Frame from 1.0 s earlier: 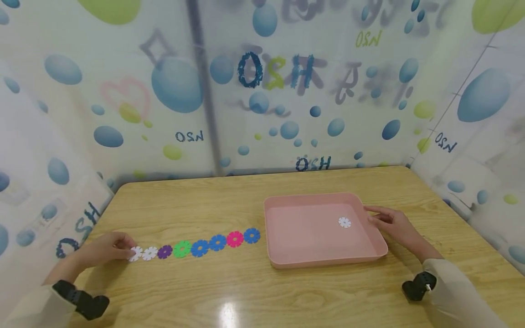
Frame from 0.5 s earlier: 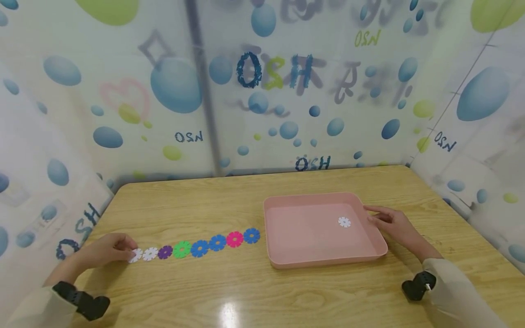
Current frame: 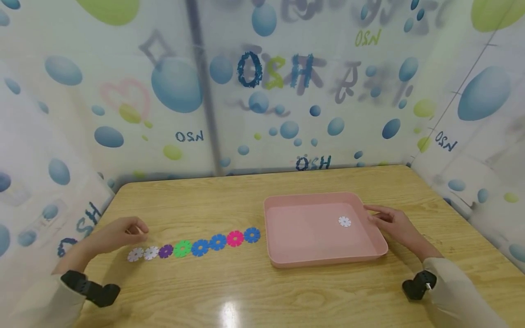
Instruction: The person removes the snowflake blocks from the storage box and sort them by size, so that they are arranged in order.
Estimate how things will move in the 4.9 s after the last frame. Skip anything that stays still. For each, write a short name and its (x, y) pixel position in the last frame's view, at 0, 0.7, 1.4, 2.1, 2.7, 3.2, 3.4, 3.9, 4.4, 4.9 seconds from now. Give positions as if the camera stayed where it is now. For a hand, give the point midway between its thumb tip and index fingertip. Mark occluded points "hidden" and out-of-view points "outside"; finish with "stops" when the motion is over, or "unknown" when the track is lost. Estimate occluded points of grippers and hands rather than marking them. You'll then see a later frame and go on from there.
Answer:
left hand: (143, 236) (218, 218) (289, 210) (331, 224) (340, 222) (341, 224) (340, 223) (338, 223) (339, 222) (340, 227)

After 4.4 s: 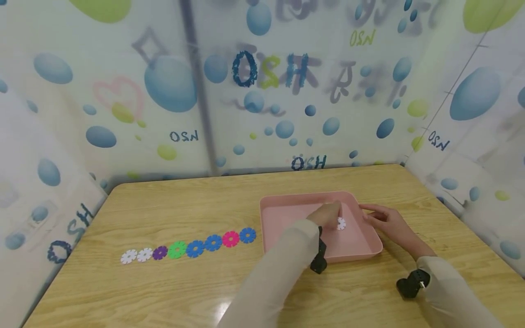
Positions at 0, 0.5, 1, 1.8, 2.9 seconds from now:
white snowflake block: (341, 223) (338, 229) (325, 226) (252, 207) (117, 250)
left hand: (335, 221) (336, 227) (324, 223) (250, 204) (114, 245)

